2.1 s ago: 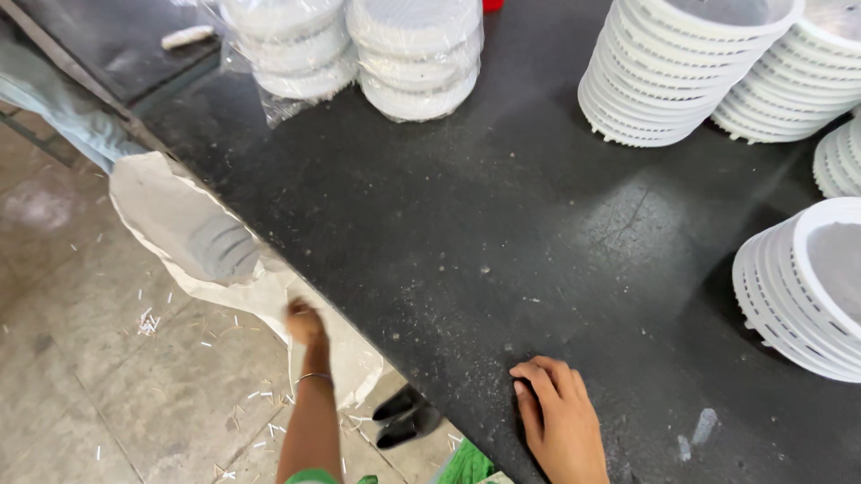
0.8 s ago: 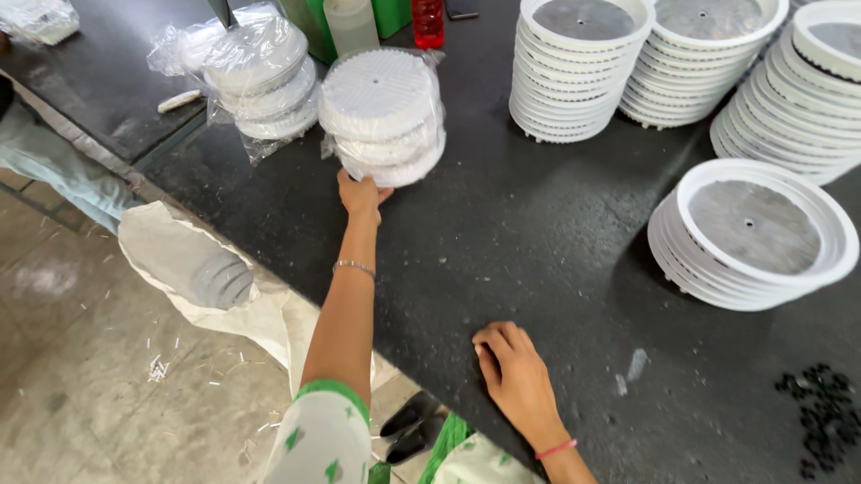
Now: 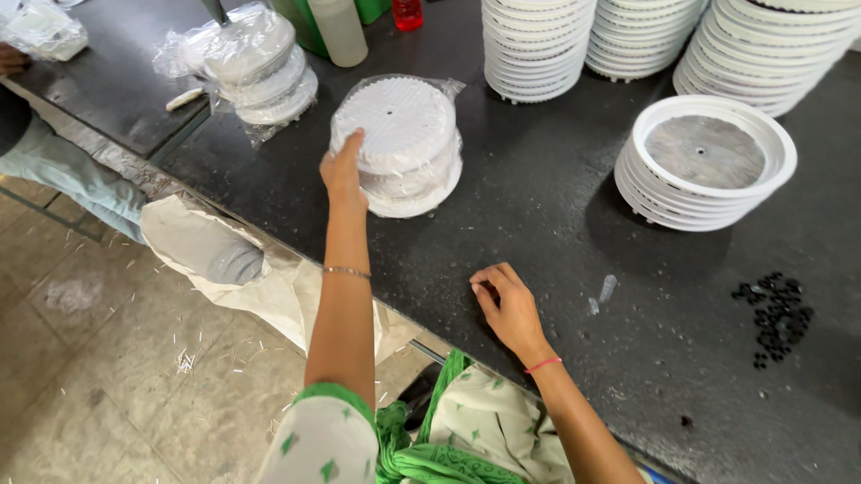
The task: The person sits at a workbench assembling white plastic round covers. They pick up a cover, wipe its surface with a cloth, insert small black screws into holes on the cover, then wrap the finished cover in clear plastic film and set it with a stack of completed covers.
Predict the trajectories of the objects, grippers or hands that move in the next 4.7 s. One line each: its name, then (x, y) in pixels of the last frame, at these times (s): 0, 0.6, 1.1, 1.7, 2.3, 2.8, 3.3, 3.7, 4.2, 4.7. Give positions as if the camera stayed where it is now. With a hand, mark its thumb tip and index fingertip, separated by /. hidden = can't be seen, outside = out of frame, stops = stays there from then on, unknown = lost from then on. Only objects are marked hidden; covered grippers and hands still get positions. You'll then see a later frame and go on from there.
white round plastic cover: (393, 121) (544, 198) (618, 302) (621, 317) (611, 322) (628, 320) (633, 341) (633, 338) (653, 353) (641, 371)
white round plastic cover: hidden hidden (567, 291) (565, 303) (556, 309) (574, 309) (583, 327) (581, 320) hidden hidden
clear plastic bag: (397, 121) (548, 205) (615, 303) (623, 316) (616, 321) (640, 325) (650, 347) (665, 340) (687, 369) (676, 411)
left hand: (350, 128)/(349, 125) (506, 211)/(486, 162) (572, 288)/(584, 243) (572, 297)/(574, 272) (553, 297)/(556, 274) (584, 301)/(594, 272) (587, 310)/(589, 306) (562, 261)/(560, 270) (653, 306)/(650, 305) (648, 327)/(641, 311)
right hand: (476, 288)/(476, 282) (577, 286)/(597, 262) (592, 300)/(603, 256) (596, 307)/(601, 300) (599, 325)/(603, 326) (645, 323)/(650, 299) (634, 330)/(633, 325) (748, 342)/(748, 344) (663, 371)/(682, 360) (739, 434)/(810, 390)

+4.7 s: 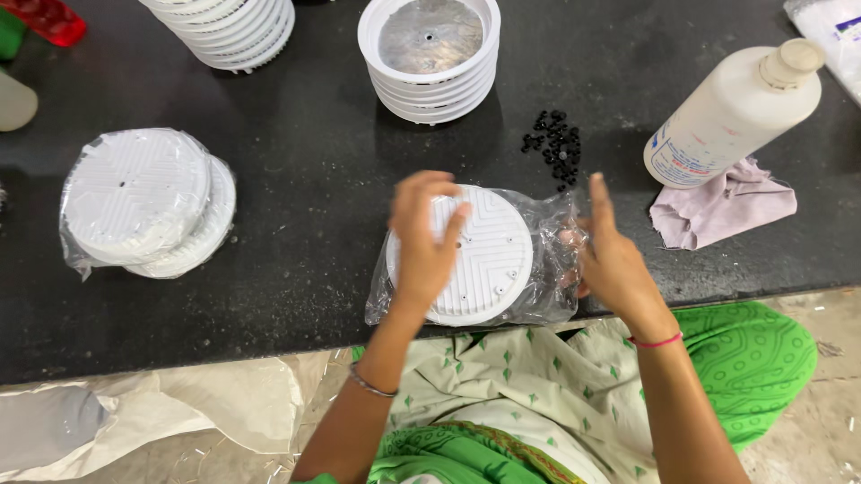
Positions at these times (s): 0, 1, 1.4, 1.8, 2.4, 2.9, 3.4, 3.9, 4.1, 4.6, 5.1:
white round plastic cover: (460, 253) (486, 219) (485, 221) (489, 226) stops
clear plastic bag: (518, 259) (363, 247) (384, 262) (371, 207) (389, 213) (391, 224) (389, 227) (390, 227) (390, 227) (379, 228) (383, 232)
small black screw plug: hidden hidden hidden hidden (581, 214) (575, 199) (495, 221) (494, 219) (495, 219) (499, 219) (539, 222)
left hand: (460, 208)/(449, 197) (257, 213)/(269, 216) (400, 256)/(375, 231) (357, 187)/(357, 166) (376, 174)/(386, 174) (412, 162)/(382, 192) (408, 167)/(390, 169) (410, 167)/(395, 171) (410, 168)/(395, 172) (405, 175)/(384, 158) (405, 180)/(399, 166)
right hand: (574, 243)/(599, 177) (561, 225)/(554, 233) (556, 242)/(552, 246) (577, 199)/(583, 190) (588, 218)/(593, 207) (578, 205)/(582, 192) (502, 228)/(496, 211) (501, 227)/(495, 211) (501, 226)/(496, 206) (501, 224)/(481, 153) (503, 226)/(474, 160)

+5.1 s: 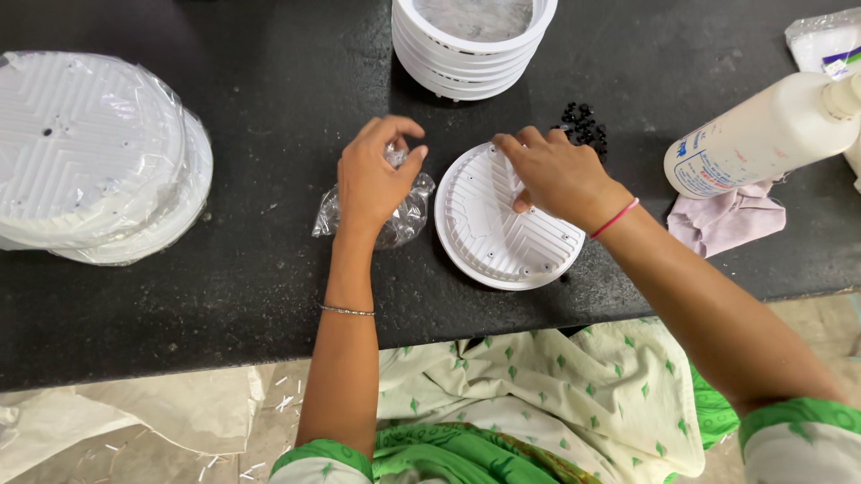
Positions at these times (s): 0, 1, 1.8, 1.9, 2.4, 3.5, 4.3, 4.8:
white round plastic cover: (511, 214) (632, 227) (525, 116) (523, 110) (534, 134) (528, 143) (522, 127) (510, 109)
clear plastic bag: (390, 210) (379, 213) (420, 224) (421, 222) (427, 227) (417, 225) (406, 221) (405, 217)
small black screw plug: (555, 214) (625, 226) (518, 122) (516, 115) (528, 138) (524, 147) (518, 131) (505, 113)
left hand: (420, 152)/(416, 135) (414, 152)/(414, 130) (461, 173)/(460, 120) (462, 173)/(459, 116) (470, 179)/(467, 124) (445, 161)/(456, 128) (435, 161)/(445, 119) (430, 153)/(434, 106)
right hand: (521, 213)/(496, 138) (720, 247)/(707, 239) (542, 216)/(538, 188) (543, 212)/(554, 171) (590, 203)/(595, 172) (575, 212)/(582, 186) (578, 182)/(585, 162) (575, 143)/(578, 133)

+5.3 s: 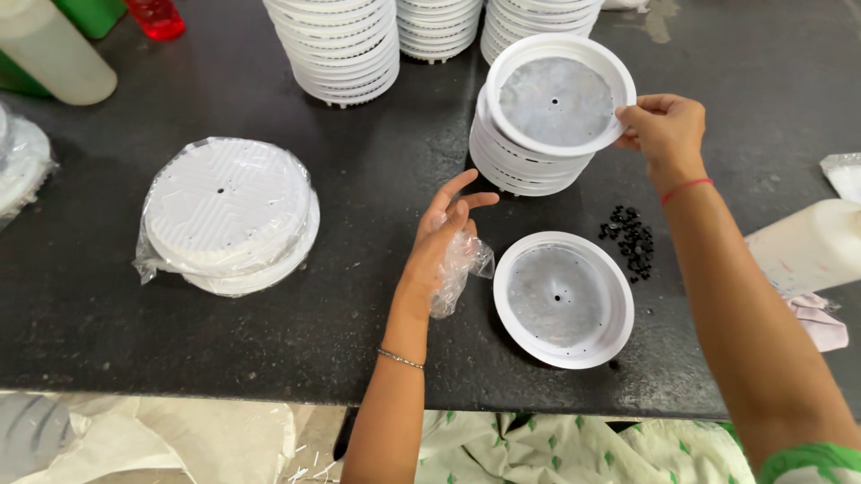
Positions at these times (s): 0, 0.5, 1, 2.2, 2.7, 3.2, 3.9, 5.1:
white round plastic cover: (560, 95) (545, 108) stops
white round plastic cover: (562, 298) (562, 298) (562, 298) (575, 311) (565, 310) (562, 307) (559, 307) (549, 305)
clear plastic bag: (457, 266) (460, 268) (450, 264) (435, 306) (434, 305) (436, 300) (438, 307) (447, 300)
pale pink cloth: (818, 323) (818, 323) (818, 323) (820, 310) outside outside hidden outside
white plastic bottle with blue label: (810, 247) (810, 247) (810, 247) (810, 247) (810, 247) (790, 253) (802, 254) (801, 263)
left hand: (464, 202)/(475, 174) (467, 204)/(476, 176) (461, 204)/(463, 185) (485, 253)/(481, 245) (483, 252)/(478, 245) (486, 253)/(483, 244) (490, 252)/(487, 246) (482, 236)/(480, 226)
right hand: (621, 110)/(625, 107) (601, 122)/(618, 117) (646, 250)/(644, 244) (752, 309)/(759, 307) outside outside outside outside

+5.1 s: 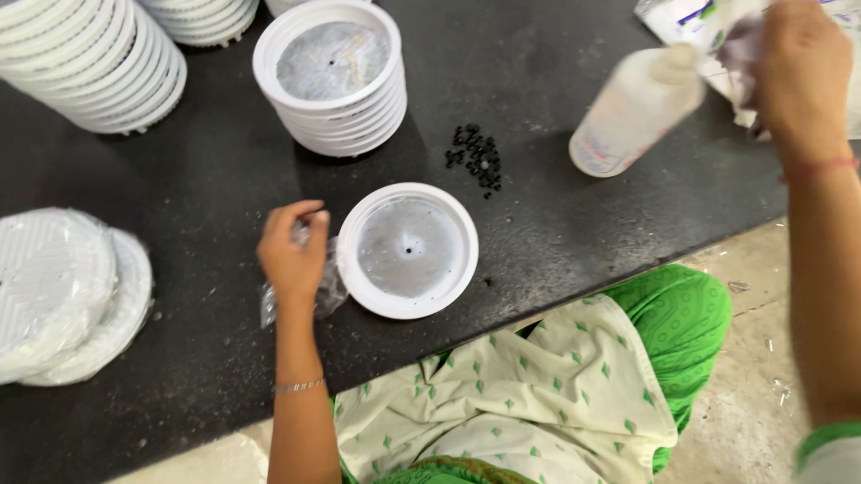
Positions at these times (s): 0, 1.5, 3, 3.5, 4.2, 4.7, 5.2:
white round plastic cover: (408, 250) (408, 250) (401, 236) (366, 242) stops
clear plastic bag: (312, 285) (486, 322) (349, 322) (271, 288) (277, 286) (286, 281) (284, 283)
pale pink cloth: (744, 65) (556, 273) (474, 240) (443, 261) (445, 256) (431, 199) (369, 179)
left hand: (322, 211)/(315, 201) (531, 271)/(509, 230) (346, 254)/(324, 222) (310, 225)/(311, 193) (318, 221)/(318, 193) stops
right hand: (790, 22)/(746, 60) (576, 271)/(571, 261) (460, 214)/(445, 208) (436, 240)/(419, 233) (436, 232)/(419, 230) (426, 184)/(410, 180) (389, 178)/(372, 178)

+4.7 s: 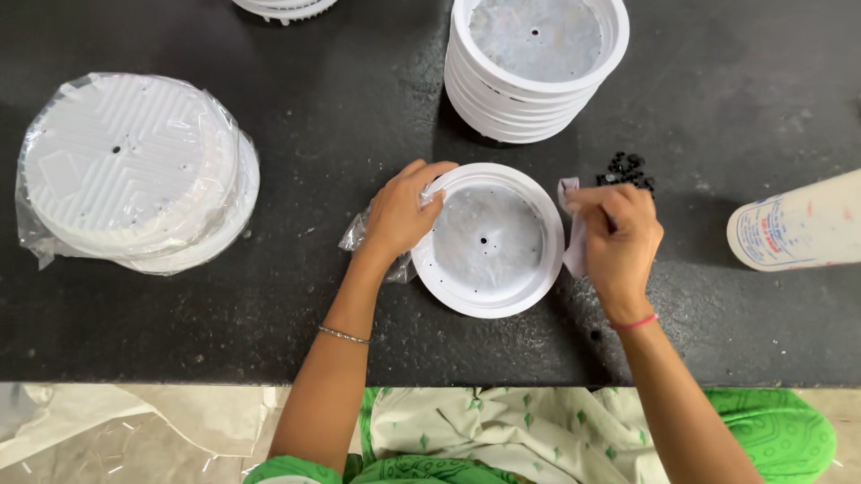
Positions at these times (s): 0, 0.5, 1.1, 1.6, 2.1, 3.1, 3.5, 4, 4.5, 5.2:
white round plastic cover: (486, 241) (486, 242) (487, 245) (488, 247) (488, 246) (485, 245) (485, 245) (485, 245) (485, 245) (535, 267)
clear plastic bag: (379, 247) (378, 249) (376, 248) (377, 249) (379, 247) (376, 234) (370, 240) (365, 250) (379, 237) (392, 273)
pale pink cloth: (573, 229) (507, 176) (522, 186) (533, 190) (532, 330) (443, 240) (492, 302) (557, 250) (572, 284) (640, 345)
left hand: (440, 196)/(449, 167) (441, 196)/(451, 169) (442, 198)/(451, 169) (442, 198)/(454, 171) (445, 193)/(452, 167) (388, 171)/(391, 141) (406, 182)/(409, 163) (412, 192)/(423, 171) (417, 187)/(428, 165) (452, 254)/(468, 244)
right hand: (573, 209)/(560, 200) (529, 183)/(512, 177) (544, 196)/(524, 189) (555, 199)/(536, 193) (536, 314)/(524, 304) (448, 231)/(414, 215) (503, 340)/(457, 320) (566, 236)/(541, 222) (578, 269)/(553, 251) (655, 330)/(654, 311)

